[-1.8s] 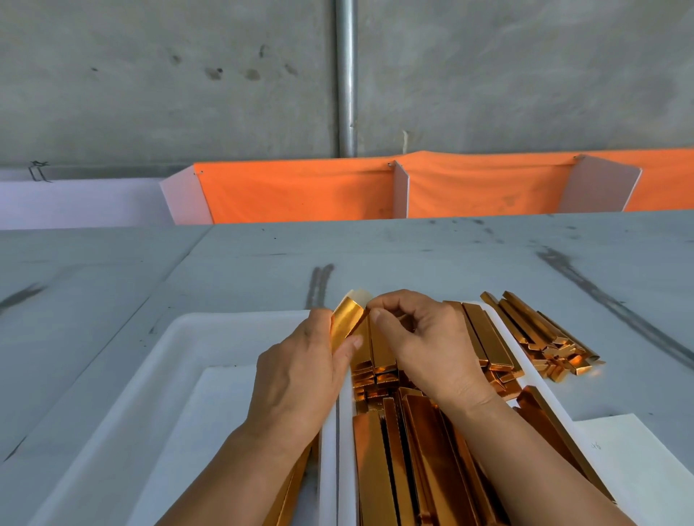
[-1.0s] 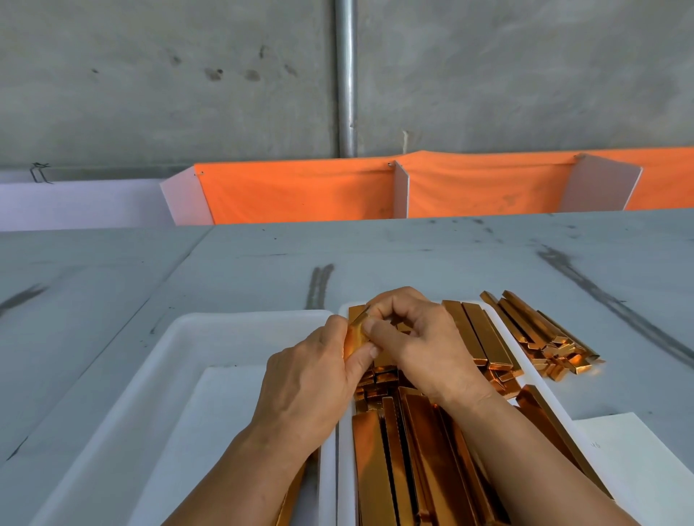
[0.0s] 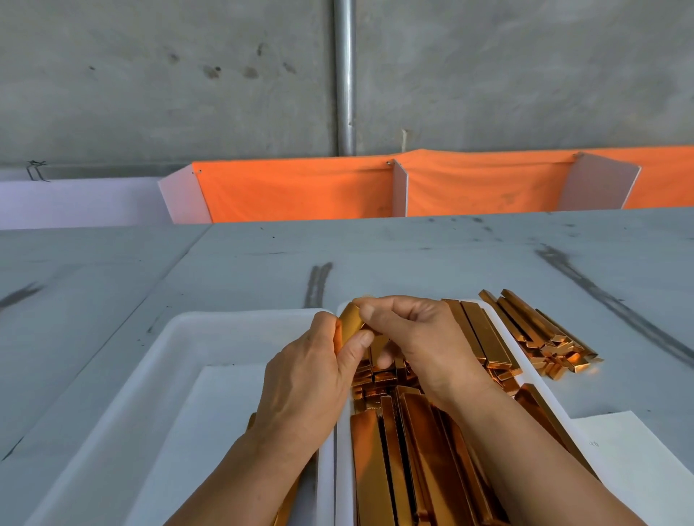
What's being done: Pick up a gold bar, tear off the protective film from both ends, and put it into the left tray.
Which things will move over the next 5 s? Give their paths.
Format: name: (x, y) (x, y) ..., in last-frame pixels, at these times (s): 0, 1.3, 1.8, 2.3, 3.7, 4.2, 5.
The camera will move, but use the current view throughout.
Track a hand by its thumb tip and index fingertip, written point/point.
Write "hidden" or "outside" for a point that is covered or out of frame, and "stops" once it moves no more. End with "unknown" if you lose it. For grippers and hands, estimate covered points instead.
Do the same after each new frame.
slim gold foil box: (348, 328) (360, 335) (365, 332) (361, 332) (358, 330) (354, 327) (535, 390)
left hand: (370, 342)/(344, 334) (387, 350)/(351, 346) (388, 355)/(355, 347) (388, 351)/(355, 341) (383, 344)/(359, 301) (375, 332)/(355, 294) (259, 396)/(246, 402)
right hand: (361, 305)/(349, 311) (364, 306)/(363, 314) (369, 301)/(374, 316) (372, 302)/(366, 315) (376, 297)/(379, 306) (374, 302)/(373, 290) (498, 324)/(481, 328)

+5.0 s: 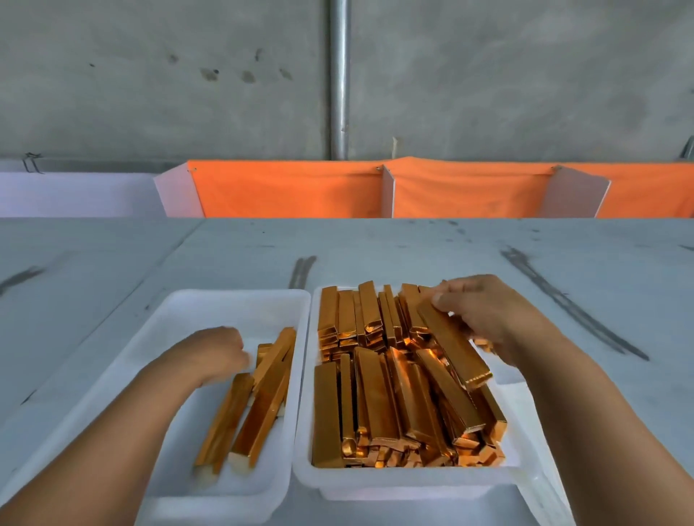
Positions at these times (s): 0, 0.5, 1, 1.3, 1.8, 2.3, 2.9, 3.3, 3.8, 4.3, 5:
slim gold foil box: (454, 343) (457, 398) (462, 405) (462, 405) hidden hidden hidden hidden hidden hidden hidden
slim gold foil box: (224, 423) (228, 433) (211, 418) (227, 378) (284, 354) (297, 327) (302, 321) (302, 320) (314, 315) (324, 298) (323, 296)
left hand: (242, 355)/(231, 361) (250, 403)/(233, 397) (242, 394)/(224, 388) (227, 334)/(230, 331) (339, 319)/(344, 322) (320, 291)/(341, 328) (321, 288)/(339, 314) (321, 285)/(339, 309) (337, 292)/(338, 297) (331, 313)/(324, 287) (342, 308)/(334, 290)
right hand: (435, 296)/(422, 299) (417, 344)/(430, 347) (412, 356)/(431, 351) (398, 326)/(410, 335) (321, 304)/(311, 297) (341, 265)/(328, 268) (346, 275)/(347, 267) (338, 280)/(332, 283) (335, 282)/(341, 295) (346, 282)/(331, 288) (346, 290)/(334, 273)

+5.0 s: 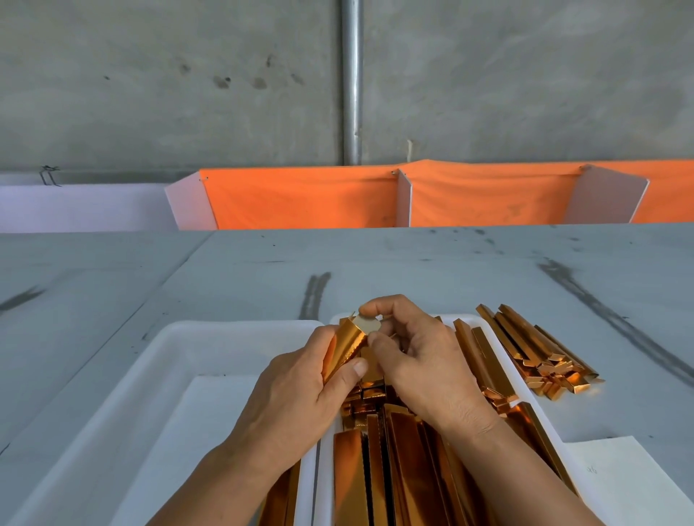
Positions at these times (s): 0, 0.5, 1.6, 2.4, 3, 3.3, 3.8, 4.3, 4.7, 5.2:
slim gold foil box: (343, 347) (343, 350) (348, 346) (354, 352) (355, 354) (349, 351) (350, 351) (338, 344) (349, 344) (316, 314)
left hand: (369, 364)/(355, 333) (368, 369)/(354, 335) (369, 362)/(352, 352) (376, 378)/(360, 352) (378, 374)/(364, 347) (371, 371)/(356, 347) (370, 370)/(356, 347) (357, 363)/(339, 344) (364, 366)/(338, 309) (350, 340)/(342, 308)
right hand: (371, 332)/(356, 314) (371, 331)/(347, 326) (391, 303)/(371, 293) (363, 322)/(363, 331) (365, 320)/(368, 332) (376, 323)/(357, 324) (372, 326)/(358, 322) (352, 333)/(341, 313) (392, 306)/(383, 313) (362, 328)/(352, 333)

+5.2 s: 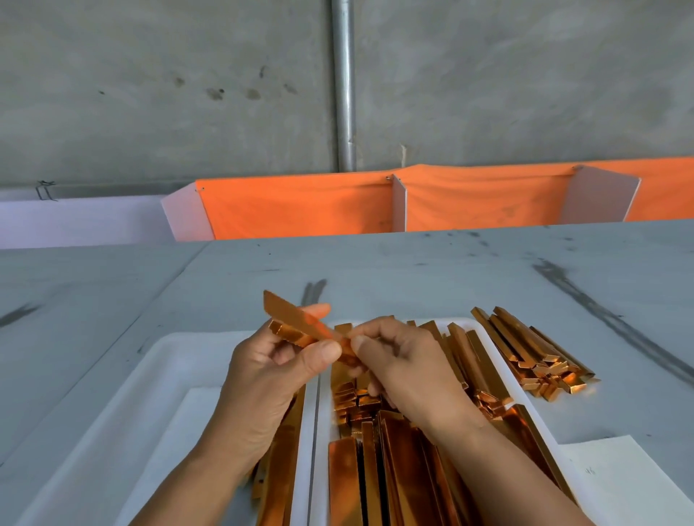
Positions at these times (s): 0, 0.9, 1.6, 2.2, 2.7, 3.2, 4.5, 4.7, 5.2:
slim gold foil box: (307, 323) (331, 351) (345, 366) (341, 364) (327, 354) (326, 353) (345, 367) (345, 367) (337, 359)
left hand: (340, 348)/(333, 316) (354, 373)/(329, 352) (373, 390)/(334, 370) (368, 384)/(334, 364) (350, 364)/(321, 363) (352, 364)/(323, 363) (378, 390)/(346, 380) (378, 388)/(346, 381) (365, 379)/(331, 375)
right hand: (355, 335)/(344, 341) (361, 339)/(351, 332) (363, 336)/(349, 335) (354, 333)/(343, 344) (339, 349)/(326, 318) (346, 337)/(325, 317) (352, 331)/(355, 346) (350, 331)/(354, 344) (356, 335)/(338, 332)

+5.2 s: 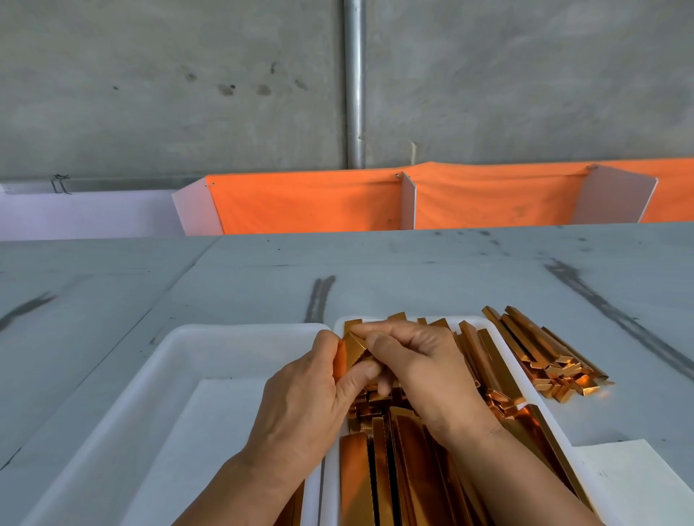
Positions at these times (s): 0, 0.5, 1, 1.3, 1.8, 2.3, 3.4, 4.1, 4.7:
slim gold foil box: (349, 354) (336, 352) (352, 346) (358, 353) (459, 367) (511, 480) hidden hidden hidden
slim gold foil box: (293, 510) (293, 510) (293, 510) (293, 510) (293, 510) (287, 520) (351, 374) (349, 343) (344, 338)
left hand: (377, 374)/(343, 369) (361, 365)/(329, 361) (372, 366)/(347, 355) (349, 337)/(338, 319) (301, 407)/(275, 397) (305, 420)/(276, 427) (363, 332)/(374, 349) (380, 365)/(368, 336) (373, 363)/(351, 337)
right hand: (369, 330)/(351, 327) (350, 345)/(338, 330) (370, 324)/(365, 320) (382, 312)/(377, 306) (442, 298)/(429, 300) (459, 406)/(457, 414) (373, 318)/(368, 326) (384, 322)/(372, 306) (392, 314)/(384, 309)

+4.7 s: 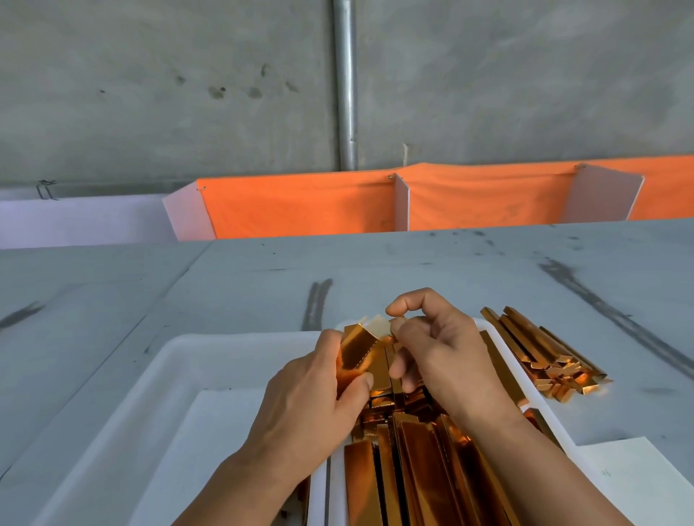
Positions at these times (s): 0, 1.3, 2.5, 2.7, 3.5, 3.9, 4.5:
slim gold foil box: (356, 349) (354, 351) (355, 365) (357, 365) (346, 347) (341, 350) (355, 344)
left hand: (377, 369)/(354, 343) (367, 361)/(351, 318) (368, 374)/(360, 347) (380, 373)/(363, 349) (376, 365)/(362, 335) (376, 363)/(361, 329) (381, 367)/(361, 349)
right hand: (395, 319)/(388, 314) (380, 334)/(360, 332) (379, 339)/(365, 331) (381, 341)/(364, 335) (367, 340)/(352, 321) (362, 340)/(347, 323) (392, 315)/(370, 297)

